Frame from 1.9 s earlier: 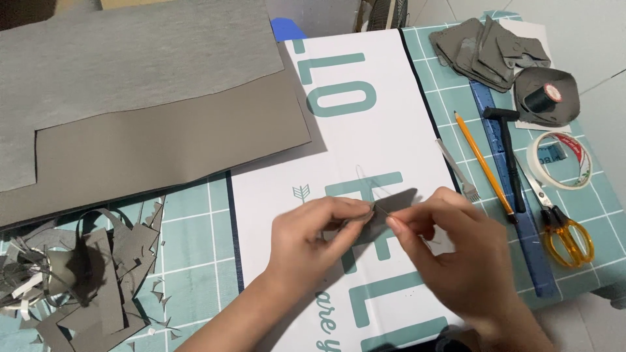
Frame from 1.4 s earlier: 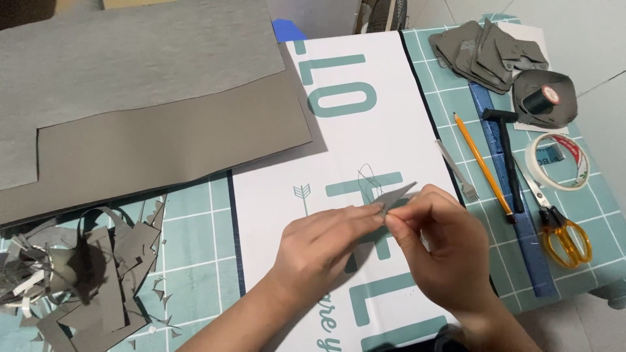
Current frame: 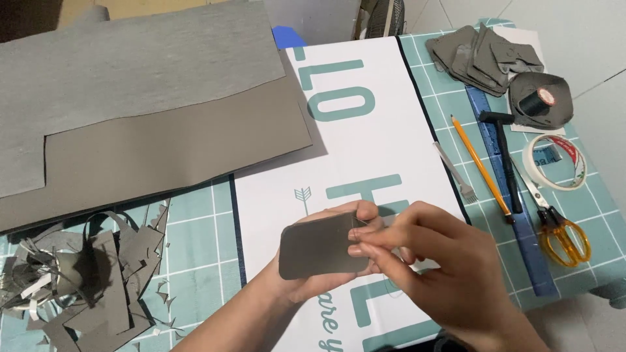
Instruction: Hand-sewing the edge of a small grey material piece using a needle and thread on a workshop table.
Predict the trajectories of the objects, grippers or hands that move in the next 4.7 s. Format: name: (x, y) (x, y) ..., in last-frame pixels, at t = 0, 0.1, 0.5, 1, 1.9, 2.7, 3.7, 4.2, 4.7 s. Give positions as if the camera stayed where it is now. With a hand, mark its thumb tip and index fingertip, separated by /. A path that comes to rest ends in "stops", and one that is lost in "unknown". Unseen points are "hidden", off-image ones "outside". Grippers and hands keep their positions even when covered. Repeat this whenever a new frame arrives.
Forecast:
small grey leather piece: (321, 246) (320, 244) (321, 247) (331, 246) (378, 275) (382, 261) (379, 239) (388, 247) (381, 262)
sewing needle with dark thread: (354, 225) (353, 224) (358, 222) (365, 218) (374, 227) (372, 215) (381, 208) (394, 219) (387, 233)
left hand: (359, 214)/(364, 219) (354, 207)/(363, 220) (350, 205)/(364, 221) (355, 202)/(404, 209) (388, 249)/(393, 190) (369, 223)/(375, 200) (373, 215)/(373, 215) (377, 226)/(381, 228) (381, 233)/(385, 236)
right hand: (366, 245)/(368, 239) (367, 240)/(366, 235) (378, 233)/(374, 235) (379, 229)/(377, 232) (385, 227)/(384, 235) (380, 229)/(372, 221) (398, 233)/(406, 211) (402, 214)/(402, 216) (391, 246)/(396, 246)

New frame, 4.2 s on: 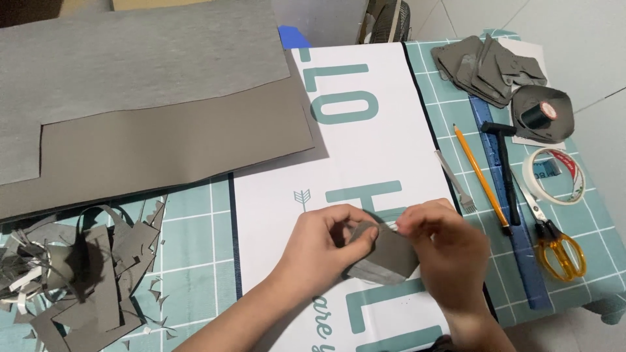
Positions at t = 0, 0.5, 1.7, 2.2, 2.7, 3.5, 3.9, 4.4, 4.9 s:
small grey leather piece: (385, 254) (378, 270) (399, 238) (387, 219) (370, 210) (382, 221) (382, 219) (381, 216) (329, 174)
sewing needle with dark thread: (393, 226) (386, 240) (451, 243) hidden hidden (391, 218) (417, 209) hidden hidden
left hand: (376, 232)/(380, 234) (380, 240)/(383, 243) (384, 238)/(380, 232) (371, 225)/(365, 216) (359, 213)/(353, 205) (369, 224)/(362, 222) (366, 222)/(360, 219) (363, 217)/(354, 214) (297, 171)/(291, 179)
right hand: (401, 222)/(401, 224) (389, 254)/(394, 253) (525, 235)/(532, 233) unknown

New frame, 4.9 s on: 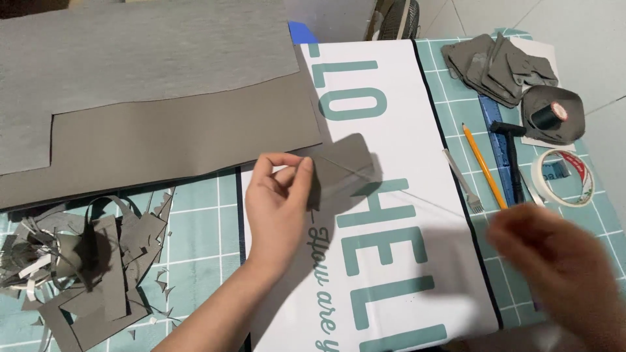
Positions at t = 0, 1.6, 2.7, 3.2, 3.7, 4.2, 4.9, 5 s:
small grey leather piece: (338, 168) (379, 199) (382, 217) (384, 220) (384, 225) (382, 225) (373, 188) (372, 186)
sewing needle with dark thread: hidden hidden (403, 227) (393, 207) (389, 205) (385, 204) stops
left hand: (306, 164)/(300, 172) (354, 194)/(363, 189) (362, 198)/(369, 192) (367, 201)/(374, 197) (370, 203)/(377, 198) (371, 206)/(378, 198) (364, 211)/(375, 211) (358, 209)/(374, 212)
right hand: (495, 232)/(482, 227) (467, 226)/(452, 216) (426, 214)/(421, 174) (403, 213)/(404, 208) (399, 214)/(402, 209) (397, 214)/(399, 209) (394, 219)/(395, 215) (393, 220)/(395, 213)

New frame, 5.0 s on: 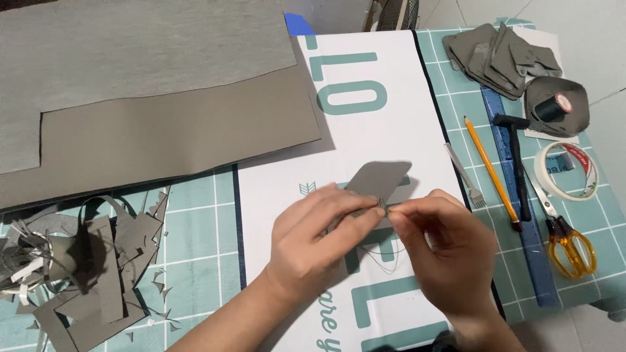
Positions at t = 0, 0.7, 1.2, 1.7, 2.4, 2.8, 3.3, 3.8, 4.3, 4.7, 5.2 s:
small grey leather piece: (374, 186) (386, 206) (395, 190) (397, 196) (392, 196) (394, 203) (391, 199) (400, 211) (395, 212) (402, 195) (370, 194)
sewing needle with dark thread: (385, 207) (381, 195) (383, 202) (386, 208) (381, 208) (377, 217) (376, 228) (410, 224) (397, 241) (420, 224) (404, 219)
left hand: (359, 211)/(376, 213) (370, 206)/(367, 195) (375, 216)/(377, 208) (375, 215)/(374, 207) (373, 215)/(367, 215) (368, 212)/(364, 210) (359, 206)/(355, 210) (376, 228)/(370, 229) (367, 218)/(366, 218) (378, 236)/(376, 237) (347, 200)/(337, 208)
right hand: (395, 220)/(397, 212) (412, 208)/(405, 207) (391, 213)/(388, 212) (391, 220)/(388, 220) (388, 220)/(382, 223) (381, 230)/(381, 229) (381, 240)/(389, 260) (436, 232)/(429, 246) (415, 232)/(417, 250) (440, 227)/(436, 238) (424, 220)/(399, 224)

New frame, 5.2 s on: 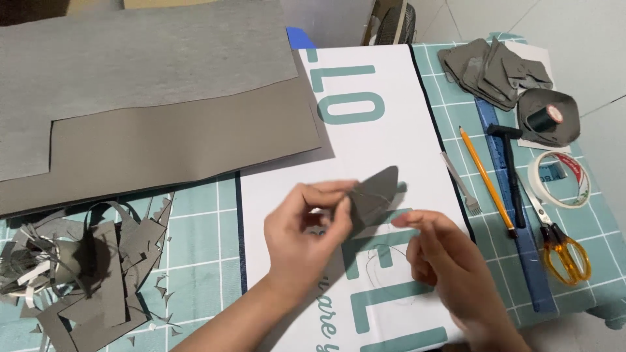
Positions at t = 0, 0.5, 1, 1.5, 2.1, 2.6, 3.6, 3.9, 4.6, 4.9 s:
small grey leather piece: (370, 199) (348, 198) (335, 192) (347, 195) (374, 194) (357, 197) (354, 197) (355, 194) (341, 173) (346, 177)
sewing needle with dark thread: (403, 225) (403, 202) (373, 144) (342, 186) (331, 252) (373, 181) (355, 188) stops
left hand: (347, 205)/(338, 214) (330, 190)/(324, 190) (322, 184)/(315, 183) (330, 189)/(331, 182) (350, 195)/(352, 198) (338, 190)/(343, 184) (343, 193)/(340, 185) (343, 197)/(344, 188) (328, 196)/(338, 188) (335, 203)/(343, 192)
right hand: (423, 225)/(398, 230) (407, 205)/(407, 208) (376, 152)/(375, 146) (352, 188)/(345, 186) (343, 249)/(337, 250) (378, 183)/(376, 177) (362, 196)/(364, 198) (362, 198)/(365, 199) (359, 203)/(357, 189) (359, 201)/(357, 192)

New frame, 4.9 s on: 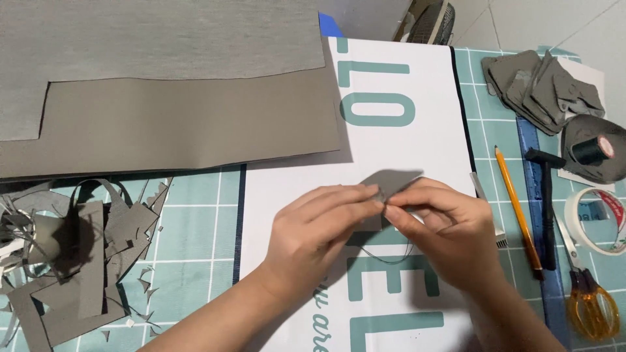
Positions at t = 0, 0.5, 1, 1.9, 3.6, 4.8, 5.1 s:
small grey leather piece: (381, 188) (374, 194) (374, 203) (377, 239) (420, 263) (373, 263) (386, 230)
sewing needle with dark thread: (382, 200) (390, 204) (392, 210) (394, 217) hidden (406, 219) (417, 208)
left hand: (365, 215)/(376, 204) (378, 222)/(384, 221) (378, 219)/(386, 224) (384, 230)/(392, 238) (393, 241)/(394, 235) (369, 208)/(376, 221) (369, 202)/(377, 212)
right hand: (388, 215)/(387, 204) (395, 214)/(396, 209) (398, 217)/(397, 215) (403, 219)/(409, 222) outside (413, 229)/(414, 222) (425, 217)/(430, 203)

